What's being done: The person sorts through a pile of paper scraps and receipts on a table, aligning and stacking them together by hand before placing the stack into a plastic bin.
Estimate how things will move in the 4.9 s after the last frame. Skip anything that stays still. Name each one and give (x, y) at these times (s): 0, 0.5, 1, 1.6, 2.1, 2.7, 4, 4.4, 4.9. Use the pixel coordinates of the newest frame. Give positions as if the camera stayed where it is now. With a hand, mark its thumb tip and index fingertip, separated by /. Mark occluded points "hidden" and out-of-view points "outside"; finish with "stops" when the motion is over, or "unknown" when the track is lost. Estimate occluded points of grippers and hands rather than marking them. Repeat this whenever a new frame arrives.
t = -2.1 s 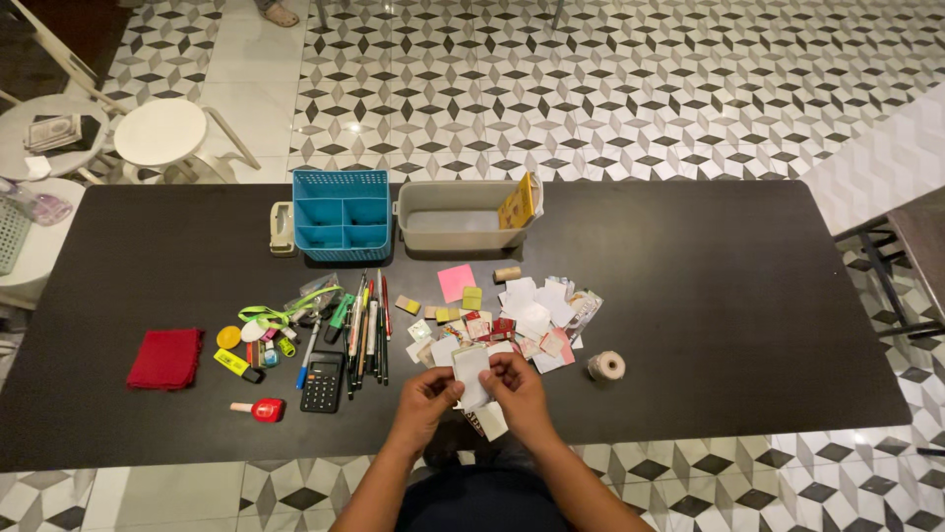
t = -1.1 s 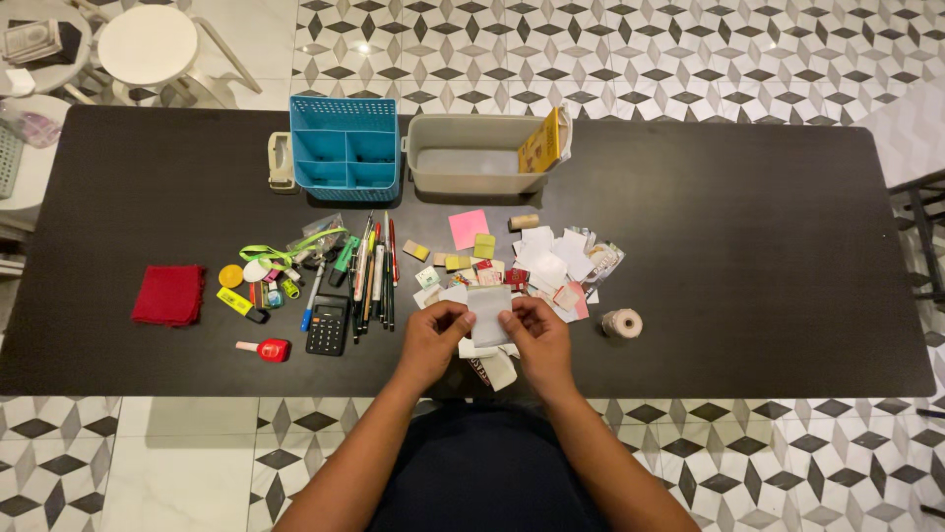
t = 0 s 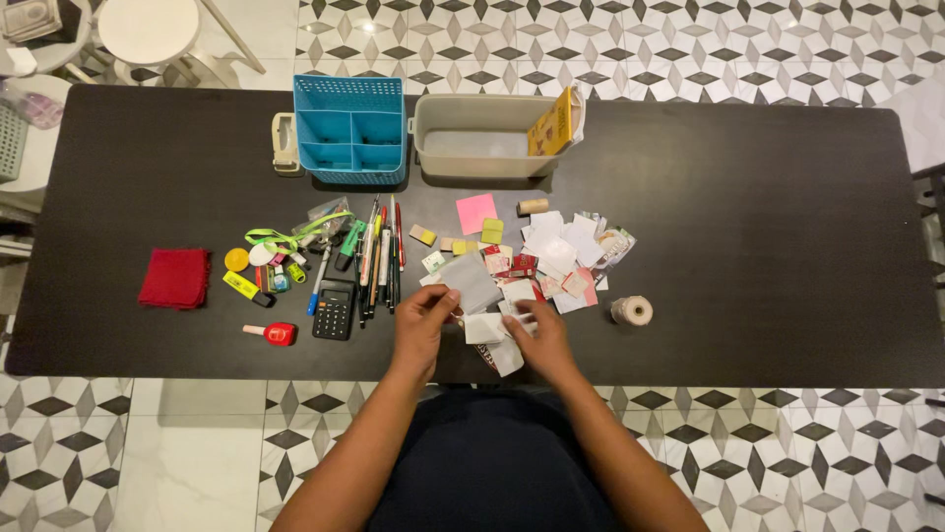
stack of paper slips: (470, 282) (483, 313) (488, 314) (496, 301) (487, 306) (452, 295) (479, 293) stops
left hand: (454, 295)/(457, 296) (459, 302)/(455, 268) (483, 313)/(483, 310) (485, 298)/(485, 285) (476, 303)/(476, 298) (438, 301)/(436, 304) (462, 296)/(457, 299) (463, 304)/(464, 300) (463, 305)/(463, 305)
right hand: (504, 323)/(513, 304) (500, 318)/(504, 307) (502, 312)/(505, 305) (495, 310)/(494, 294) (488, 312)/(483, 299) (504, 292)/(523, 285) (491, 298)/(486, 283) (489, 301)/(481, 284) (485, 304)/(478, 285)

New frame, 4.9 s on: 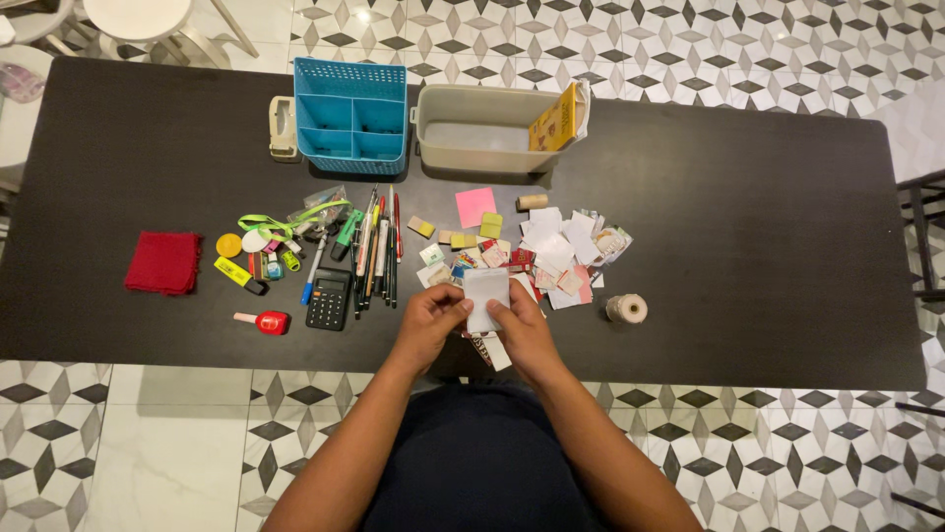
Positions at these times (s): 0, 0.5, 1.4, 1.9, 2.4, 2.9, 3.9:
stack of paper slips: (486, 299) (457, 291) (482, 281) stops
left hand: (469, 303)/(469, 302) (442, 299)/(443, 301) (465, 290)/(466, 291) (468, 301)/(468, 296) (465, 301)/(465, 295) (471, 295)/(469, 290) (469, 293)/(470, 294)
right hand: (492, 303)/(484, 283) (520, 311)/(540, 300) (504, 294)/(504, 288) (496, 292)/(502, 277) (492, 289)/(501, 272) (498, 292)/(500, 274) (522, 281)/(519, 271)

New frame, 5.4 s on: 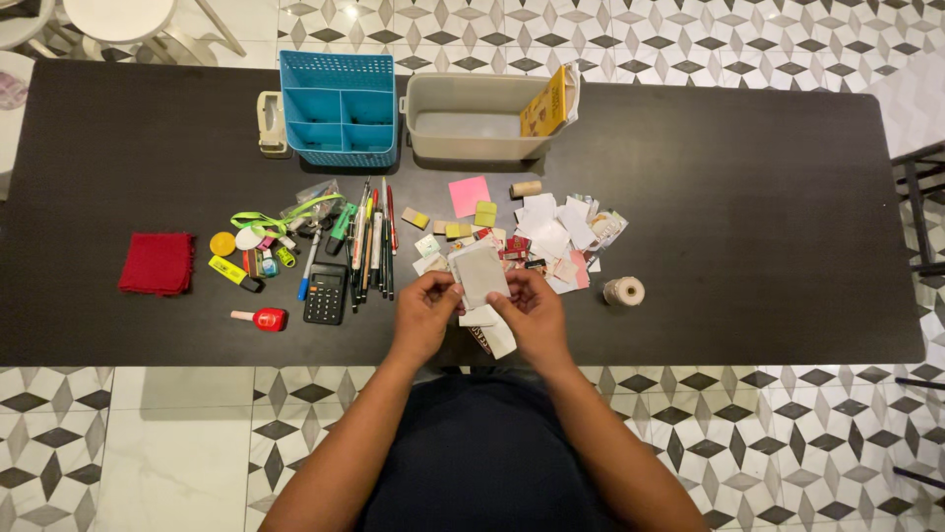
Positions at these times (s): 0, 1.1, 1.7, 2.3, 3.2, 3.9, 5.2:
stack of paper slips: (478, 275) (484, 277) (481, 290) (480, 287) (482, 278) (486, 270) (442, 276)
left hand: (461, 289)/(462, 285) (472, 304)/(468, 293) (466, 305)/(464, 298) (465, 298)/(466, 295) (464, 282)/(463, 282) (468, 279)/(470, 274) (430, 283)/(429, 285)
right hand: (491, 297)/(499, 278) (490, 300)/(502, 277) (491, 287)/(490, 270) (486, 283)/(486, 273) (500, 258)/(496, 259) (494, 271)/(492, 263) (516, 321)/(528, 295)

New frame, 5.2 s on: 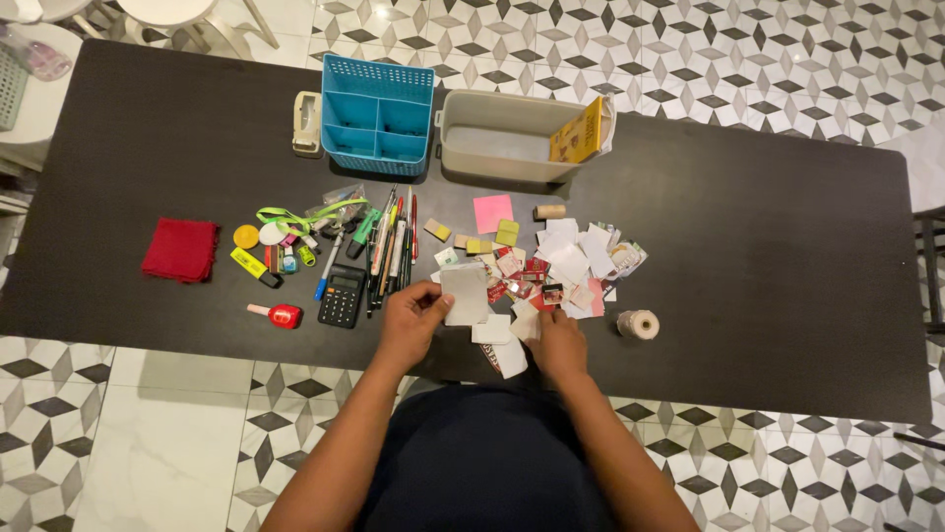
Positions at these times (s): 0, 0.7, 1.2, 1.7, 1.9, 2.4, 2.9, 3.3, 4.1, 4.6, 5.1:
stack of paper slips: (464, 293) (467, 311) (460, 310) (486, 310) (492, 312) (508, 303) (522, 297) (533, 288) (522, 281) (512, 285) (479, 282)
beige card with red print: hidden (533, 316) (547, 300) (504, 316) (504, 312) (511, 303) (525, 297) (534, 288) (533, 281) (513, 286) (479, 282)
left hand: (451, 299)/(450, 301) (454, 317)/(454, 316) (448, 318)/(447, 318) (472, 321)/(472, 316) (473, 324)/(473, 319) (492, 329)/(490, 317) (501, 312)/(501, 306) (513, 305)/(514, 299) (499, 289)/(502, 286) (498, 286)/(500, 294) (479, 274)/(486, 238)
right hand: (529, 342)/(543, 317) (539, 331)/(550, 305) (560, 307)/(564, 295) (514, 327)/(525, 316) (507, 324)/(517, 317) (509, 322)/(514, 296) (526, 309)/(526, 283) (540, 293)/(533, 279) (554, 278)/(550, 274) (524, 279)/(524, 263) (486, 281)/(493, 259)

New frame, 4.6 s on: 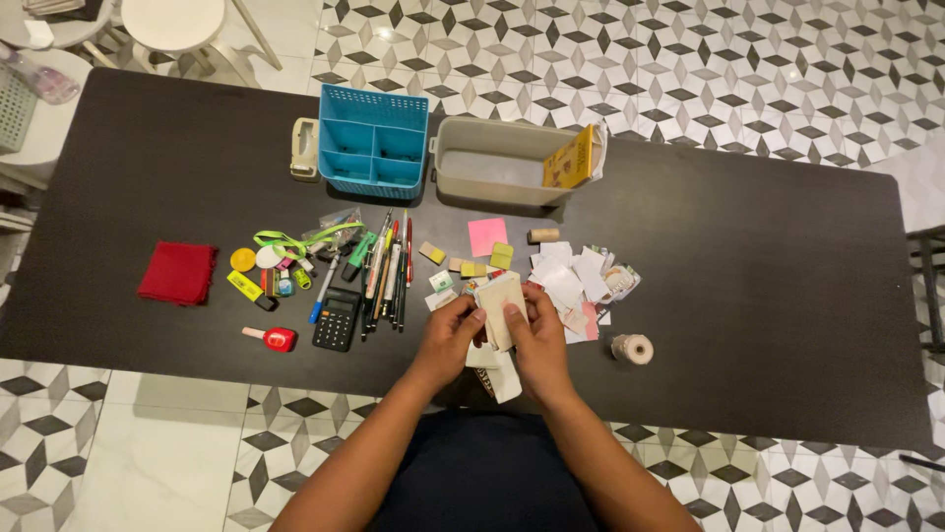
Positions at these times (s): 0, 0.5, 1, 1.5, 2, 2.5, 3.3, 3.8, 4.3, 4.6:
stack of paper slips: (499, 310) (465, 309) (441, 304) (447, 316) (459, 298) (470, 297) (473, 294) (443, 288) (433, 288) (437, 294)
beige card with red print: (501, 312) (465, 309) (441, 304) (447, 316) (459, 298) (470, 297) (473, 294) (443, 288) (433, 288) (437, 294)
left hand: (485, 311)/(488, 319) (464, 301)/(472, 264) (432, 281)/(433, 268) (444, 291)/(453, 281) (450, 306)/(453, 284) (456, 314)/(460, 301) (463, 315)/(461, 297) (432, 304)/(431, 304) (423, 306)/(423, 308) (427, 310)/(423, 313)
right hand: (511, 305)/(511, 288) (472, 308)/(480, 285) (456, 332)/(455, 318) (468, 322)/(466, 313) (469, 310)/(468, 309) (479, 310)/(475, 308) (480, 307)/(477, 306) (502, 311)/(508, 304) (507, 348)/(523, 335) (514, 347)/(528, 335)

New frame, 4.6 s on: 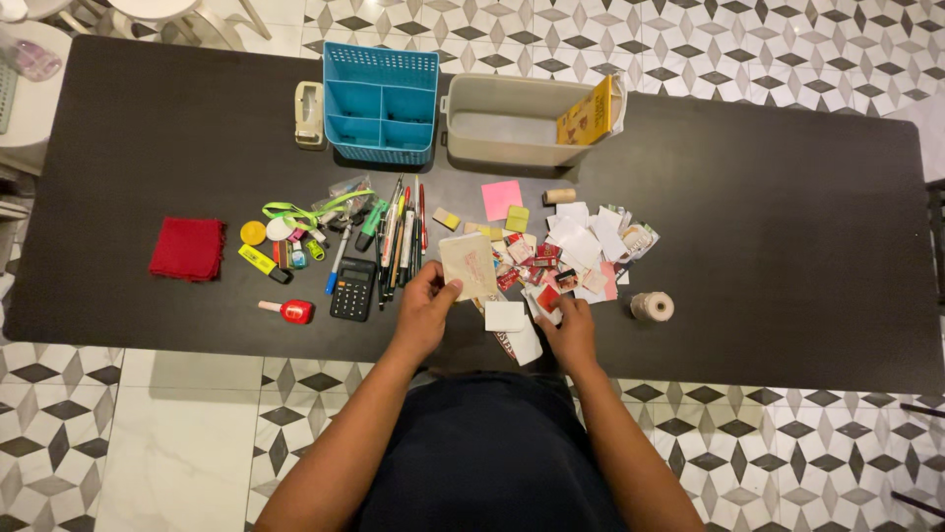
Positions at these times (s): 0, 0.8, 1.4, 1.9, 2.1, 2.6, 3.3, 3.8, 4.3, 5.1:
stack of paper slips: (468, 266) (470, 269) (504, 275) (512, 276) (517, 273) (536, 280) (513, 276) (487, 274) (479, 267) (531, 271)
white slip with printed rows: (540, 306) (551, 276) (508, 277) (513, 276) (517, 273) (536, 280) (513, 276) (487, 274) (479, 267) hidden
small white receipt: hidden hidden hidden hidden hidden hidden (547, 310) (547, 310) (547, 304) (536, 269)
left hand: (459, 282)/(455, 286) (462, 286)/(460, 289) (498, 307)/(491, 300) (507, 308)/(505, 291) (511, 299)/(510, 273) (527, 297)/(528, 276) (501, 292)/(503, 283) (476, 289)/(477, 289) (471, 284)/(471, 281) (524, 296)/(518, 292)
right hand: (540, 319)/(553, 306) (569, 285)/(570, 278) (520, 294)/(529, 269) (525, 292)/(527, 265) (528, 289)/(530, 266) (539, 293)/(540, 270) (562, 286)/(562, 274) (545, 324)/(561, 303) (558, 292)/(564, 292) (536, 297)/(557, 274)

